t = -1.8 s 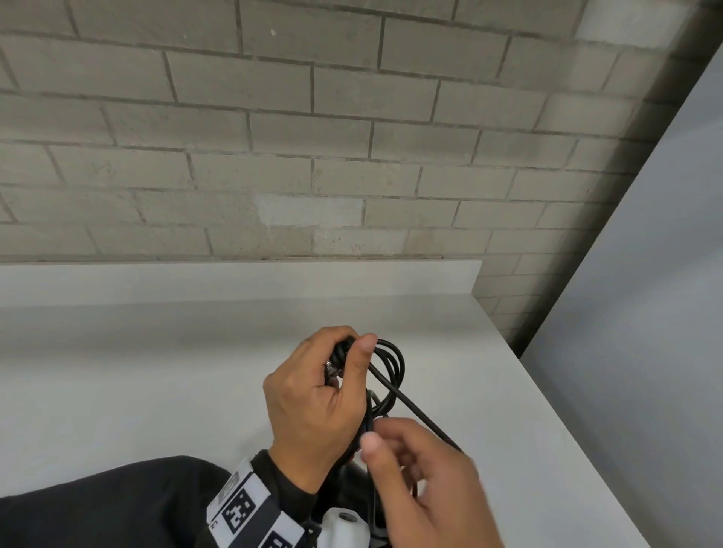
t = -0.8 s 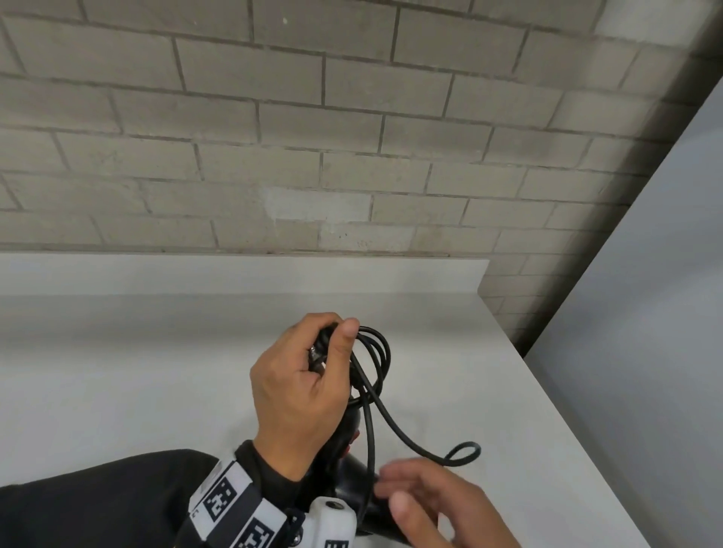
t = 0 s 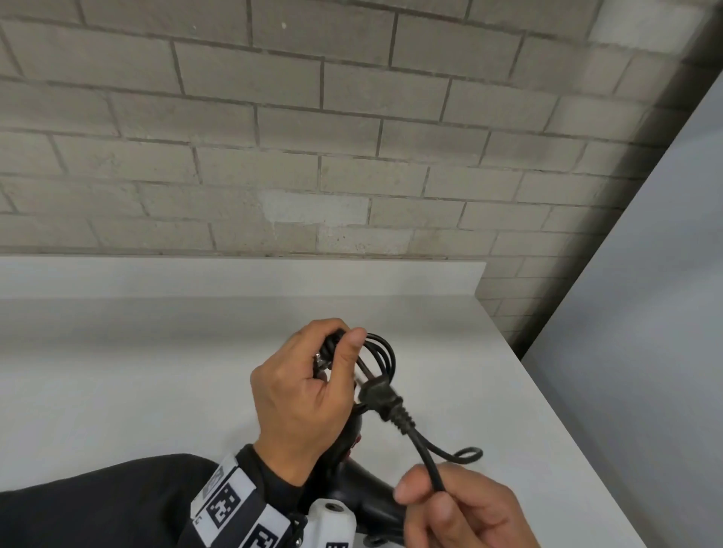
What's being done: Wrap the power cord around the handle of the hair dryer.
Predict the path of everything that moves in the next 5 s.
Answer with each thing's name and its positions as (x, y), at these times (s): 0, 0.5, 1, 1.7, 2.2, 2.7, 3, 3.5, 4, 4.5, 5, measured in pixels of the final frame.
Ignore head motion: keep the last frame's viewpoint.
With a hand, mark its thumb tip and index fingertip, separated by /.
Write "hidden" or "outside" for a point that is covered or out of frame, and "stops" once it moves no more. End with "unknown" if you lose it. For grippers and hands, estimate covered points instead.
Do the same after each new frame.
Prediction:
black hair dryer: (350, 486) (347, 492) (354, 500) (352, 513) (344, 508) (342, 501) (338, 507) (351, 504) (353, 498) (355, 504) (354, 493)
black power cord: (371, 368) (362, 370) (376, 379) (385, 413) (380, 414) (376, 384) (381, 392) (375, 374) (372, 375) (375, 382) (370, 367)
left hand: (355, 330)/(351, 336) (344, 330)/(341, 335) (366, 340)/(359, 342) (396, 391)/(383, 371) (364, 376)/(369, 381) (351, 348)/(364, 349) (364, 350)/(375, 360) (363, 342)/(370, 353) (354, 348)/(360, 351) (363, 354)/(366, 338) (364, 340)/(356, 326)
right hand: (429, 496)/(387, 495) (474, 518)/(497, 538) (399, 457)/(400, 430) (395, 345)/(390, 354) (385, 360)/(376, 358) (367, 417)/(374, 406) (367, 416)/(374, 418) (378, 392)/(377, 373) (370, 390)/(361, 398) (398, 377)/(399, 409) (375, 409)/(374, 395)

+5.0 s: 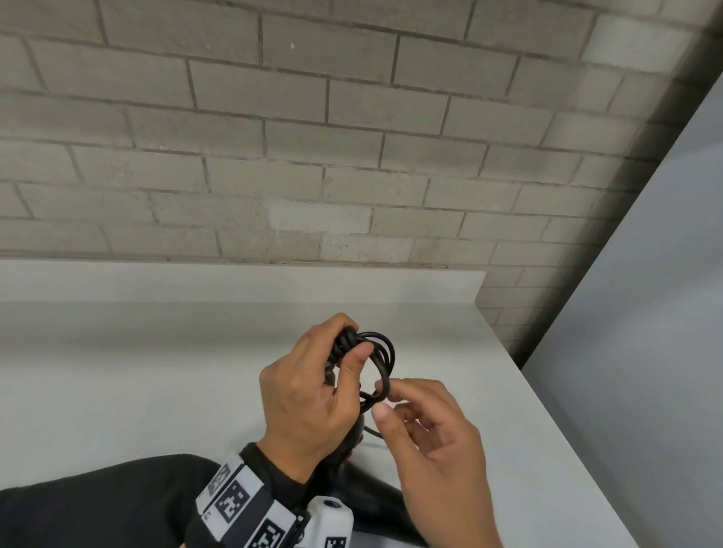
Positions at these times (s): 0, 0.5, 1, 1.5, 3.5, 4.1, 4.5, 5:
black hair dryer: (352, 486) (355, 487) (357, 482) (355, 490) (346, 487) (350, 509) (344, 511) (333, 509)
black power cord: (369, 366) (378, 374) (380, 375) (375, 380) (364, 382) (370, 406) (362, 404) (338, 396)
left hand: (364, 341)/(356, 327) (369, 347)/(363, 337) (366, 340)/(359, 333) (356, 343)/(348, 338) (352, 351)/(346, 346) (357, 376)/(354, 371) (344, 376)/(346, 377) (318, 373)/(320, 369)
right hand: (374, 407)/(373, 394) (396, 417)/(371, 418) (399, 467)/(390, 441) (418, 480)/(393, 492) (370, 512)/(364, 473) (420, 498)/(377, 520) outside (479, 492)/(481, 503)

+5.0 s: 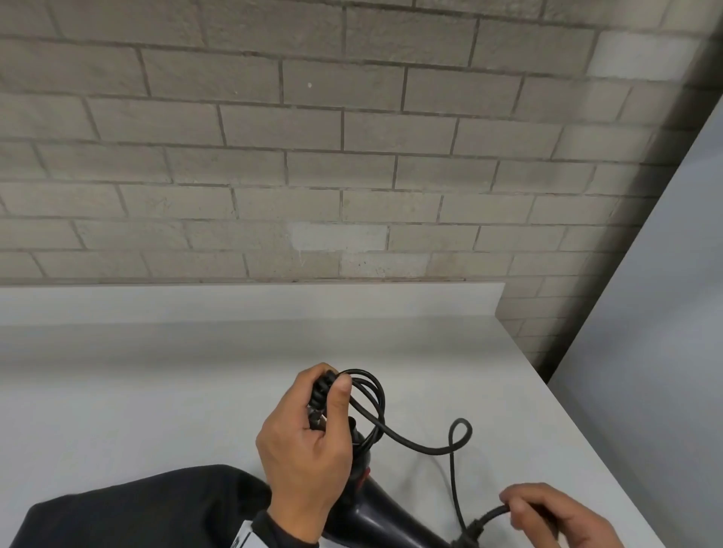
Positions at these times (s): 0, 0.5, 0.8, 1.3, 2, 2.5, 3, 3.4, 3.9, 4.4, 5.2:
black hair dryer: (359, 511) (378, 518) (375, 525) (365, 541) (358, 534) (363, 524) (359, 525) (357, 522) (375, 532) (381, 536) (382, 537)
black power cord: (361, 407) (383, 417) (384, 418) (383, 436) (370, 419) (382, 410) (379, 413) (377, 411) (377, 409) (387, 419) (395, 423)
left hand: (342, 384)/(343, 381) (370, 389)/(368, 385) (369, 387)/(367, 383) (393, 421)/(380, 392) (354, 399)/(354, 389) (373, 393)/(381, 358) (377, 393)/(387, 363) (369, 384)/(388, 377) (375, 382)/(385, 382) (378, 384)/(381, 370) (384, 382)/(381, 385)
right hand: (503, 503)/(504, 513) (427, 479)/(453, 426) (425, 444)/(420, 430) (388, 375)/(383, 374) (361, 454)/(361, 425) (387, 430)/(379, 423) (388, 432)/(382, 425) (383, 429)/(403, 386) (385, 422)/(402, 409) (409, 427)/(403, 415) (418, 442)/(405, 462)

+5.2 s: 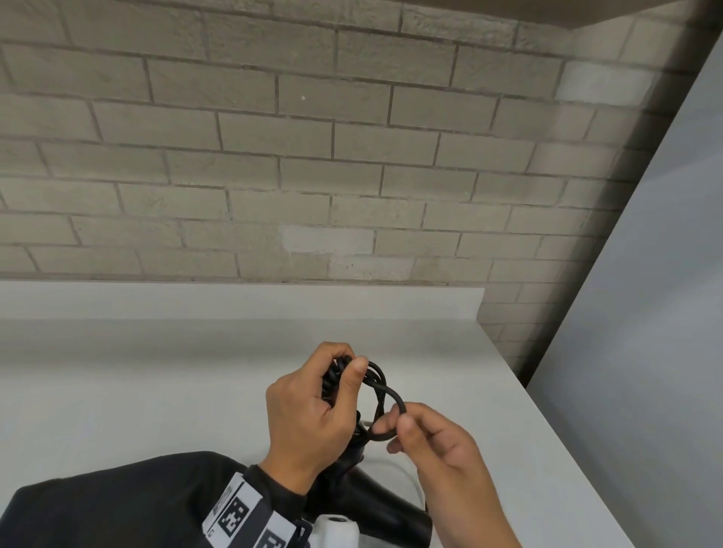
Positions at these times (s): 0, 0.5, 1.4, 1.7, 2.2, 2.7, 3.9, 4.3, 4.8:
black hair dryer: (352, 493) (352, 482) (364, 475) (360, 480) (346, 472) (354, 481) (347, 476) (349, 469) (357, 463)
black power cord: (368, 395) (369, 390) (375, 391) (373, 392) (344, 377) (366, 390) (354, 379) (360, 385) (369, 385)
left hand: (359, 358)/(357, 364) (353, 350)/(355, 357) (363, 353)/(358, 354) (361, 354)/(357, 358) (328, 340)/(326, 344) (357, 350)/(355, 354) (345, 348)/(342, 351) (347, 351)/(344, 352) (363, 352)/(360, 357)
right hand: (387, 412)/(376, 431) (378, 491)/(387, 460) (487, 445)/(486, 474) (440, 443)/(438, 452) (383, 508)/(378, 506) (402, 536)/(397, 489) (444, 448)/(423, 449) (482, 476)/(487, 505) (415, 449)/(438, 409)

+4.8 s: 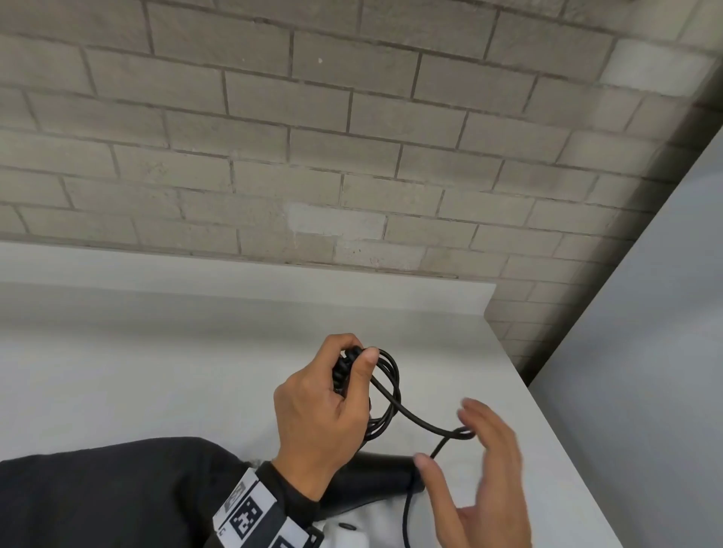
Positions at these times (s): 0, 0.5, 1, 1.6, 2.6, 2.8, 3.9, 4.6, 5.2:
black hair dryer: (357, 478) (360, 480) (339, 478) (346, 475) (343, 468) (348, 466) (353, 459) (357, 460) (359, 453)
black power cord: (375, 391) (379, 394) (368, 399) (370, 380) (364, 369) (364, 364) (376, 365) (383, 368) (381, 362)
left hand: (371, 354)/(367, 358) (373, 353)/(377, 361) (364, 365)/(363, 369) (363, 344)/(371, 343) (358, 327)/(363, 323) (357, 324)/(363, 320) (378, 331)/(379, 332) stops
right hand: (421, 464)/(448, 421) (403, 346)/(405, 350) (374, 333)/(372, 340) (372, 404)/(366, 400) (374, 386)/(387, 365) (364, 378)/(387, 341) (402, 396)/(434, 361) (370, 448)/(402, 379) (511, 473)/(462, 449)

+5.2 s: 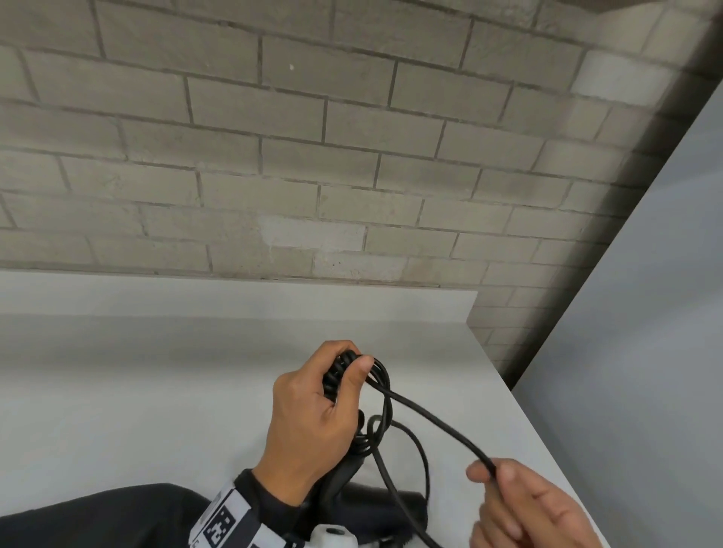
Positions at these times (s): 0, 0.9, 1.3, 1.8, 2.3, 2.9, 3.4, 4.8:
black hair dryer: (350, 504) hidden hidden hidden (344, 463) (361, 499) (384, 545) outside
black power cord: (371, 398) hidden hidden hidden (354, 371) (370, 407) (381, 475) outside

